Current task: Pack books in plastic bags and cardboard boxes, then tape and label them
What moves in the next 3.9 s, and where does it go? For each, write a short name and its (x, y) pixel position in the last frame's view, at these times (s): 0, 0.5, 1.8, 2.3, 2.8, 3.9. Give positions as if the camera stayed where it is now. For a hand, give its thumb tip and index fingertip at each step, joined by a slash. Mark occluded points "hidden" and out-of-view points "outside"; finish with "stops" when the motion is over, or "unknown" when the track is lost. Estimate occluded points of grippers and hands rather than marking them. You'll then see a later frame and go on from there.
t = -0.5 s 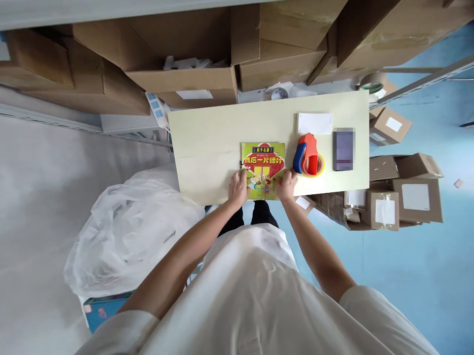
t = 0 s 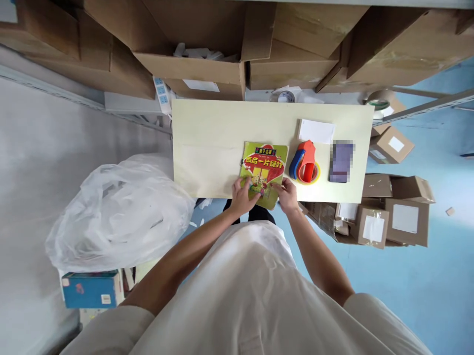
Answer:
green picture book: (263, 173) (253, 156) (263, 160) (240, 152) (221, 155) (198, 121)
translucent plastic bag: (230, 172) (241, 161) (256, 163) (232, 156) (217, 158) (189, 124)
right hand: (275, 183)/(277, 181) (254, 183)/(252, 172) (267, 180)/(271, 175) (232, 174)/(237, 163) (206, 174)/(210, 163) (215, 155)/(224, 137)

